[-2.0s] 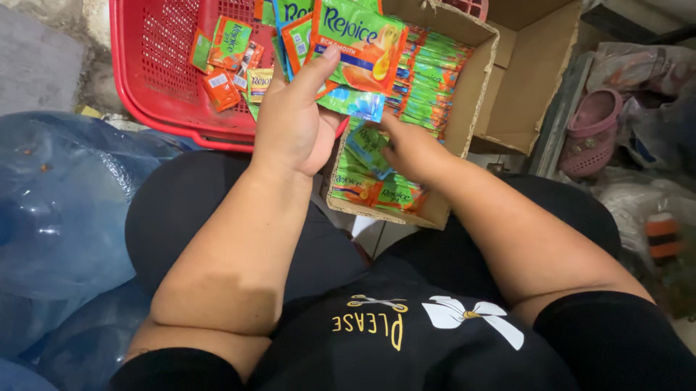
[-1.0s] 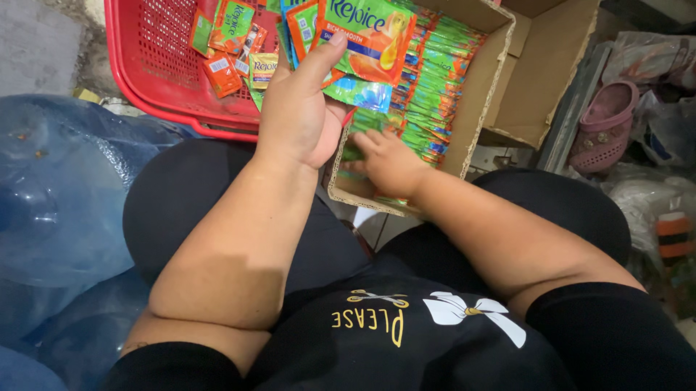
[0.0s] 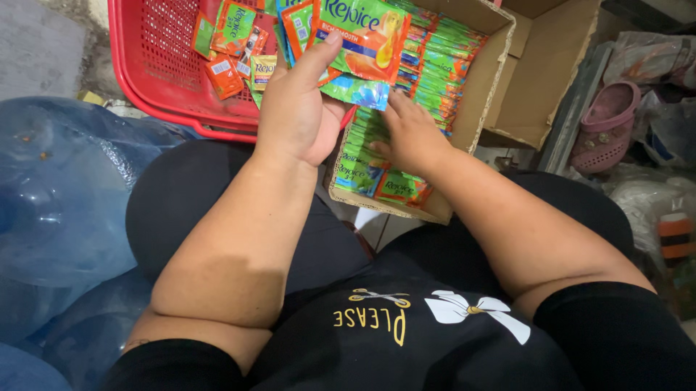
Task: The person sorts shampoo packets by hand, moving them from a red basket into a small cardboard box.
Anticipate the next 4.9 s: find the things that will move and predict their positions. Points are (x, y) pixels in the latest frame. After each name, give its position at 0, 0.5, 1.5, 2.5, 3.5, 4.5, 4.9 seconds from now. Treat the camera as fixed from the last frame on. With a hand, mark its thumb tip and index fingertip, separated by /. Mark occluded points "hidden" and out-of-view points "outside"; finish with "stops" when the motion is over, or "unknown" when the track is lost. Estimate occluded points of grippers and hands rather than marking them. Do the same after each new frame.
bunch of shampoo packets: (339, 46) (340, 47) (345, 51) (345, 49) (353, 51) (335, 47) (334, 49)
orange-green Rich Smooth packet: (360, 36) (360, 39) (364, 42) (363, 42) (390, 83) hidden hidden
orange-green 3-in-1 packet: (298, 30) (300, 32) (305, 34) (307, 34) (364, 40) (343, 40) (341, 41)
blue-green shampoo packet: hidden hidden hidden hidden (368, 9) (301, 9) (302, 9)
left hand: (331, 38)/(336, 15) (330, 42)/(331, 18) (337, 47)/(333, 18) (336, 47)/(331, 19) (352, 44)/(363, 28) (314, 34)/(323, 16) (312, 34)/(321, 12)
right hand: (373, 149)/(380, 95) (359, 177)/(364, 104) (367, 150)/(374, 98) (357, 146)/(368, 94) (412, 72)/(415, 48) (358, 152)/(367, 128) (353, 155)/(354, 105)

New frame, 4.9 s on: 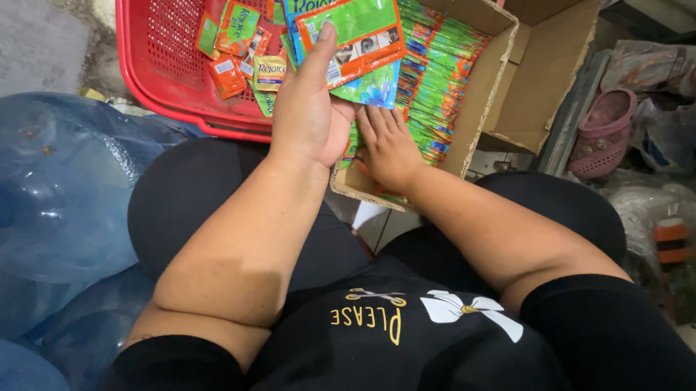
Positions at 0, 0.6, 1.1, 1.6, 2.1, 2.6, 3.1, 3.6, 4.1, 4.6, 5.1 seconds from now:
bunch of shampoo packets: (345, 49) (348, 49) (346, 46) (361, 40) (374, 32) (334, 23) (318, 20) (334, 29) (335, 45) (332, 59) (339, 67)
orange-green 3-in-1 packet: (352, 41) (354, 39) (354, 40) (375, 58) (403, 80) (429, 55) (365, 159) hidden hidden hidden hidden
blue-green shampoo packet: hidden hidden hidden hidden hidden (327, 46) (313, 43) (328, 49) (333, 67) (328, 84) (336, 92)
blue-green shampoo packet: (314, 9) (315, 8) (316, 8) (356, 14) (387, 26) (332, 1) outside (334, 5) (339, 27) (336, 44) (342, 53)
left hand: (324, 34)/(333, 12) (328, 32)/(340, 12) (328, 34)/(339, 16) (352, 48)/(363, 29) (369, 55)/(383, 44) (318, 27)/(337, 14) (302, 29)/(313, 9) (319, 33)/(336, 20) (326, 56)/(330, 37) (322, 72)/(326, 52) (329, 79)/(334, 56)
right hand: (359, 155)/(360, 105) (369, 190)/(344, 182) (381, 181)/(357, 159) (417, 88)/(417, 63) (415, 104)/(407, 92) (442, 81)/(450, 42) (373, 161)/(369, 143) (368, 155)/(362, 137) (405, 115)/(427, 77) (376, 164)/(379, 121) (382, 161)/(385, 126)

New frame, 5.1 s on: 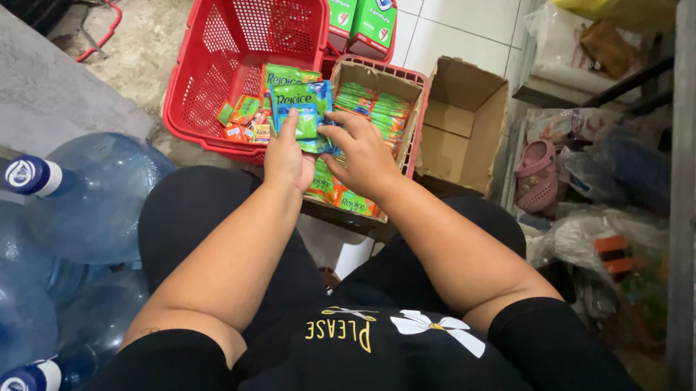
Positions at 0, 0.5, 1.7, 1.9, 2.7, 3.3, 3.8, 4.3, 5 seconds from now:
bunch of shampoo packets: (299, 106) (321, 103) (306, 75) (307, 76) (338, 105) (339, 111) (321, 95) (291, 79) (306, 83)
blue-green shampoo packet: (298, 123) (321, 122) (335, 102) (337, 114) (358, 103) (361, 94) (370, 97) (358, 137) (328, 177)
blue-green shampoo packet: (300, 98) (322, 99) (310, 78) (311, 78) (339, 108) (341, 116) (324, 98) (292, 78) (308, 80)
left hand: (291, 113)/(296, 102) (316, 115)/(319, 107) (293, 77)/(307, 73) (293, 79)/(306, 72) (331, 105)/(333, 95) (330, 105)/(333, 95) (310, 95)/(312, 87) (277, 78)/(281, 71) (290, 78)/(294, 72)
right hand: (326, 160)/(321, 130) (332, 140)/(344, 97) (354, 115)/(357, 109) (352, 114)/(358, 104) (369, 92)/(377, 89) (381, 94)/(372, 83) (382, 88)/(386, 82) (366, 119)/(367, 122) (340, 179)/(340, 169)

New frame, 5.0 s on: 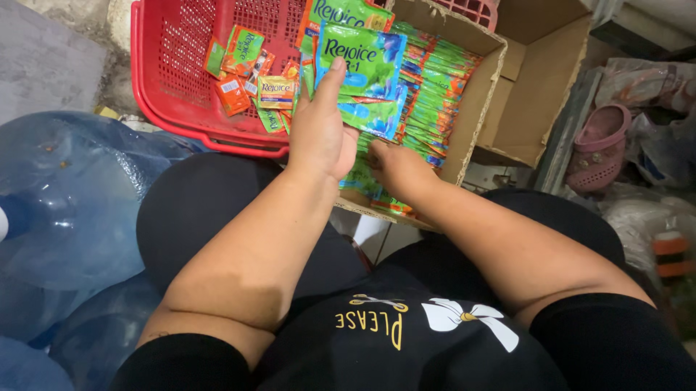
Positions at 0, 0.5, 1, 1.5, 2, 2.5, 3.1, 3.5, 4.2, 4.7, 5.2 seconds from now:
bunch of shampoo packets: (357, 67) (358, 69) (358, 72) (360, 69) (395, 85) (391, 77) (340, 60) (348, 65) (349, 67) (354, 68) (396, 93)
blue-green shampoo packet: (361, 168) (355, 187) (358, 188) (360, 189) (360, 189) (360, 189) hidden hidden hidden hidden hidden
blue-green shampoo packet: (360, 62) (360, 62) (361, 64) (365, 70) (410, 102) (424, 114) (354, 178) (346, 188) (353, 187) (359, 187) (359, 187)
orange-green Rich Smooth packet: hidden hidden hidden hidden hidden hidden (342, 61) (351, 69) (353, 70) (359, 77) (406, 107)
blue-green shampoo packet: (372, 114) (374, 116) (374, 117) (375, 121) hidden hidden (363, 106) (369, 111) (370, 114) (373, 119) (404, 143)
left hand: (337, 64)/(336, 45) (338, 65)/(339, 44) (339, 66)/(339, 46) (343, 69)/(344, 50) (388, 92)/(390, 72) (379, 83)/(387, 66) (312, 50)/(316, 31) (322, 55)/(328, 34) (325, 56)/(330, 37) (333, 63)/(338, 45) (386, 89)/(389, 72)
right hand: (376, 173)/(376, 160) (374, 193)/(352, 181) (366, 185)/(356, 178) (379, 198)/(360, 184) (414, 113)/(433, 78) (429, 117)/(438, 98) (367, 175)/(366, 159) (355, 187)/(351, 164) (355, 193)/(356, 158) (360, 180)/(370, 158) (420, 107)/(454, 68)

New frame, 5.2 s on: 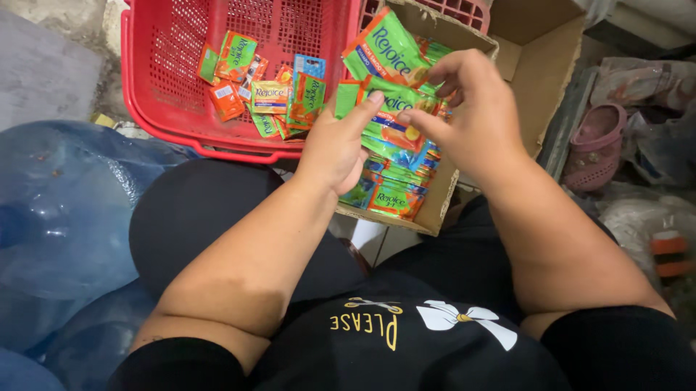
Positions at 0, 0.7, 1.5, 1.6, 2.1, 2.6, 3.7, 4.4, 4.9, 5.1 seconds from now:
bunch of shampoo packets: (386, 100) (350, 81) (349, 81) (350, 81) (350, 81) (361, 86) (360, 102) (371, 103) (308, 71) (317, 76)
orange-green Rich Smooth packet: (396, 114) (441, 69) hidden hidden hidden hidden hidden hidden hidden hidden
blue-green shampoo packet: (394, 150) (369, 99) (367, 102) (368, 102) (369, 102) (381, 115) (352, 191) (352, 191) (352, 191) hidden
orange-green Rich Smooth packet: hidden (337, 38) (334, 42) (336, 42) (338, 41) (363, 46) (393, 59) (421, 79) (366, 174) (348, 189)
orange-green Rich Smooth packet: hidden hidden hidden hidden hidden hidden hidden (394, 52) (316, 41) (324, 44)
left hand: (375, 96)/(379, 79) (334, 74)/(329, 54) (335, 77)/(330, 58) (335, 79)/(329, 59) (335, 78)/(331, 58) (351, 82)/(353, 64) (371, 97)/(370, 81) (380, 99)/(379, 84) (306, 61)/(299, 43) (319, 64)/(318, 49)
right hand: (409, 113)/(441, 75) (448, 78)/(459, 53) (350, 204)/(333, 202) (353, 199)/(336, 197) (352, 184)/(352, 167) (404, 105)/(402, 77) (440, 60)/(430, 69) (423, 90)/(419, 67) (383, 169)/(379, 156) (358, 200)/(356, 188)

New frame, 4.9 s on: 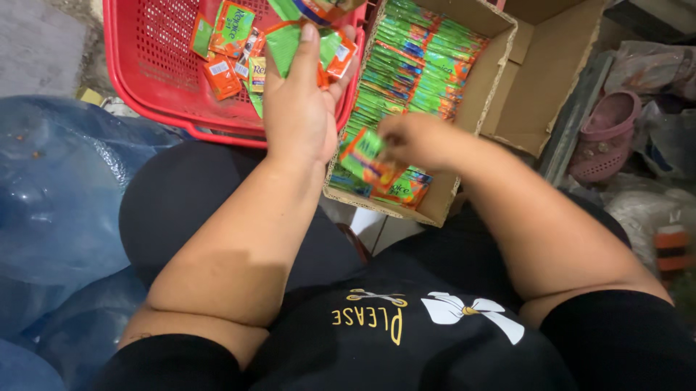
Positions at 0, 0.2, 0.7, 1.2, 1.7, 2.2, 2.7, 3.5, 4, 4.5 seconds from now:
bunch of shampoo packets: (310, 46) (320, 51) (323, 51) (333, 51) (368, 81) (309, 50) (312, 51) (366, 76) (418, 104) (424, 116)
orange-green Rich Smooth packet: (370, 159) (351, 174) (352, 176) (353, 177) (355, 178) hidden hidden hidden hidden hidden
orange-green Rich Smooth packet: (321, 9) (329, 12) (327, 15) (341, 14) (422, 36) (344, 166) (347, 171) (351, 181) hidden hidden
orange-green Rich Smooth packet: hidden hidden hidden hidden hidden hidden hidden (356, 71) (458, 99) (437, 103)
left hand: (308, 34)/(300, 12) (323, 37)/(321, 21) (322, 39)/(327, 22) (330, 45)/(336, 27) (381, 76)/(381, 60) (310, 40)/(306, 16) (310, 41)/(309, 16) (331, 39)/(374, 39) (419, 79)/(432, 59) (426, 102)/(435, 93)
right hand: (388, 154)/(383, 140) (360, 185)/(358, 172) (357, 167)/(358, 157) (345, 164)/(360, 143) (425, 47)/(429, 25) (346, 183)/(349, 167) (346, 168)/(353, 131) (423, 50)/(418, 36) (482, 81)/(486, 64) (461, 99)/(465, 81)

